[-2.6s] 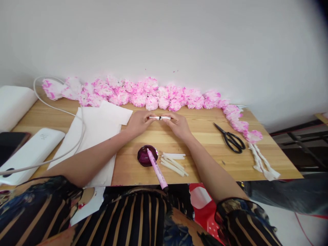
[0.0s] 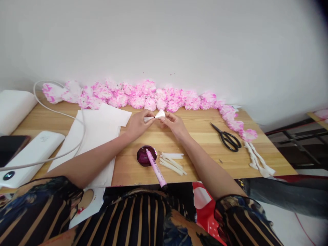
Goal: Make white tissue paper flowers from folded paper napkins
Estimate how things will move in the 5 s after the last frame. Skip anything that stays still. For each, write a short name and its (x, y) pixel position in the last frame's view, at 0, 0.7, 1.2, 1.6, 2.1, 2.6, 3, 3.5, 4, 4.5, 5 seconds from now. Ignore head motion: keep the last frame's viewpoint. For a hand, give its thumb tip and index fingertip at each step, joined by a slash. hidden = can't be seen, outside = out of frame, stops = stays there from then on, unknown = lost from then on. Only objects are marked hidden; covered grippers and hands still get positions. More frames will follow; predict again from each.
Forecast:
left hand: (154, 119)/(153, 118) (157, 118)/(155, 118) (155, 119)/(154, 109) (155, 118)/(153, 106) (154, 118)/(152, 105) (153, 115)/(150, 103) (153, 116)/(150, 103) (155, 119)/(154, 114) (155, 120)/(153, 117) (158, 119)/(156, 117) (155, 114)/(152, 117)

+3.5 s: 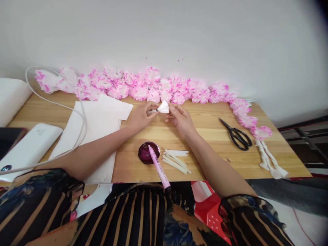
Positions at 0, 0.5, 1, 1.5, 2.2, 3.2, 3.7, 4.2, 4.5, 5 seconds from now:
left hand: (159, 113)/(158, 108) (159, 114)/(157, 111) (163, 113)/(160, 111) (159, 107)/(155, 111) (163, 114)/(158, 113) stops
right hand: (169, 108)/(167, 107) (167, 108)/(168, 113) (163, 114)/(163, 116) (165, 112)/(166, 114) (166, 113)/(162, 114) (164, 113)/(164, 116) (163, 114)/(164, 113) (165, 112)/(162, 112) (165, 111)/(164, 112) (164, 114)/(160, 115)

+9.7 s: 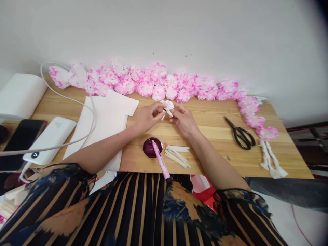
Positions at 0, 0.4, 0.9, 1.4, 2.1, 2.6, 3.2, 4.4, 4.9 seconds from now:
left hand: (164, 113)/(165, 109) (162, 111)/(161, 113) (163, 113)/(164, 115) stops
right hand: (169, 110)/(169, 105) (171, 109)/(170, 108) (168, 113)/(164, 113) stops

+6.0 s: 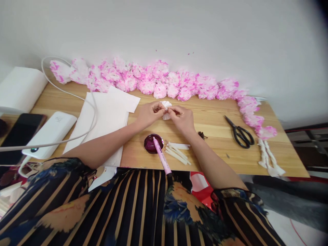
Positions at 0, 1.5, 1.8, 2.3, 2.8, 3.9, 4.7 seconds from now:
white tissue paper flower: (166, 109) (166, 109) (166, 108) (167, 106) (168, 108) (172, 104) (172, 105)
right hand: (168, 110)/(164, 111) (171, 109)/(169, 112) (168, 110)/(167, 108) (172, 108)/(169, 110) (169, 108)/(168, 106) (176, 104)/(175, 103) (175, 105)/(174, 101)

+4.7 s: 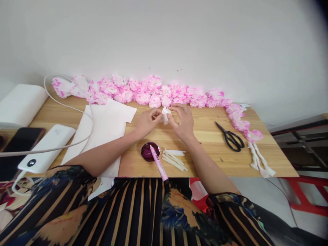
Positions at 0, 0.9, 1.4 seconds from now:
right hand: (168, 115)/(167, 111) (169, 113)/(168, 115) (165, 115)/(165, 118)

